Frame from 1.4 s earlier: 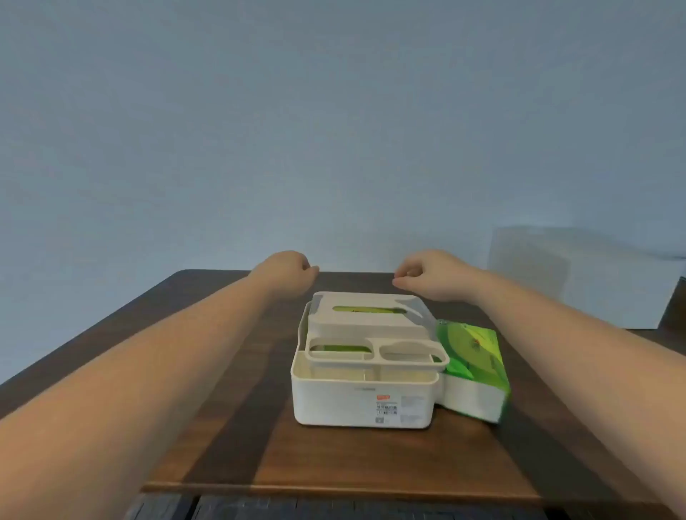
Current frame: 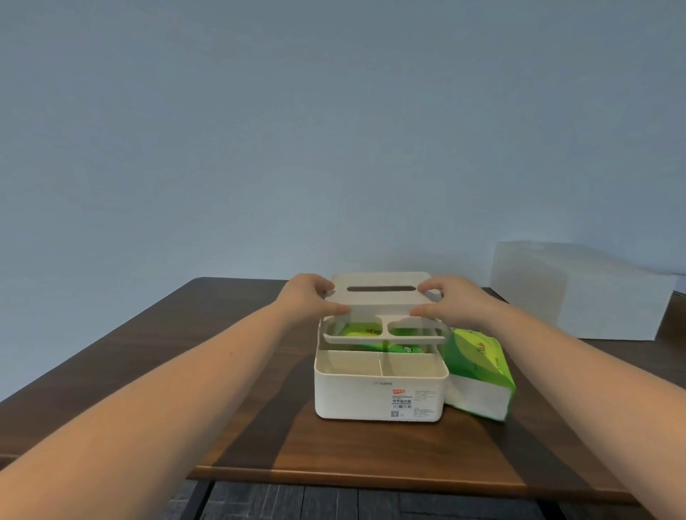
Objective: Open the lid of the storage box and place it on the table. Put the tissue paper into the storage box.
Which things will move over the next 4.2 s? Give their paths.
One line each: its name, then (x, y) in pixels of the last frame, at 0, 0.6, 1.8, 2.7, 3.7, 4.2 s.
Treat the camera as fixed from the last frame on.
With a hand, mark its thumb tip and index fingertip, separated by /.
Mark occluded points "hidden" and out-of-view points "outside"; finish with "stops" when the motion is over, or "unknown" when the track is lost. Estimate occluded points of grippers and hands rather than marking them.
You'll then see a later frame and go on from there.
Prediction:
white slotted lid: (383, 307) (257, 298) (232, 330) stops
flat green tissue pack: (377, 336) (377, 336) (377, 336) (386, 332) (330, 271) (323, 301)
full green tissue pack: (477, 371) hidden hidden (476, 374) (423, 277) (372, 313)
left hand: (351, 308)/(333, 287) (229, 302)/(220, 292) (252, 294)/(250, 295) (372, 330)/(362, 303) (296, 270)/(299, 278) (312, 297)/(309, 303)
right hand: (409, 308)/(415, 285) (283, 299)/(297, 281) (317, 280)/(320, 285) (431, 343)/(462, 327) (396, 266)/(403, 231) (362, 322)/(327, 286)

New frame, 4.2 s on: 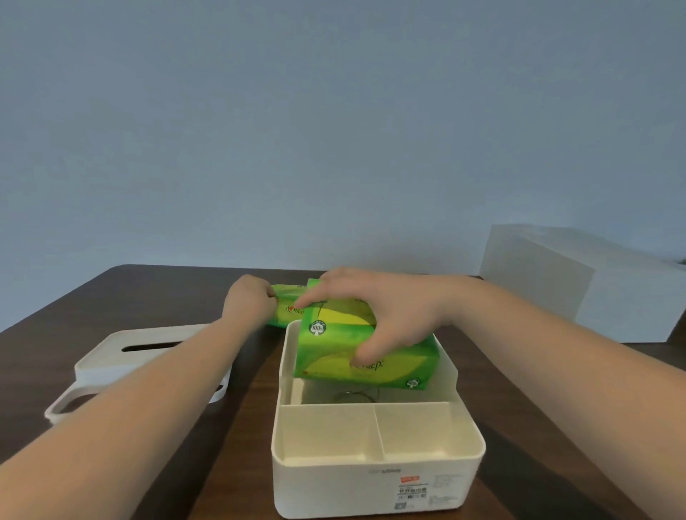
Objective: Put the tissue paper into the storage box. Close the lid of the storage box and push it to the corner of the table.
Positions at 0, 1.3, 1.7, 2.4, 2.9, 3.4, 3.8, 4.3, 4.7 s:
white slotted lid: (134, 362) (126, 378) (125, 379) (290, 345) (389, 393) (383, 395) (379, 389) (397, 425) (401, 430)
flat green tissue pack: (287, 303) (303, 302) stops
left hand: (272, 298)/(269, 305) (95, 344)/(86, 343) (95, 359)/(72, 371) (226, 303)/(228, 307) (293, 339)/(306, 346) (283, 352)/(301, 337) (293, 329)/(312, 312) (298, 395)/(318, 383) (292, 405)/(322, 389)
right hand: (349, 358)/(293, 299) (196, 342)/(212, 329) (199, 354)/(216, 344) (373, 305)/(381, 311) (431, 340)/(448, 357) (423, 340)/(427, 340) (418, 335)/(425, 331) (448, 406)/(435, 405) (451, 405)/(435, 409)

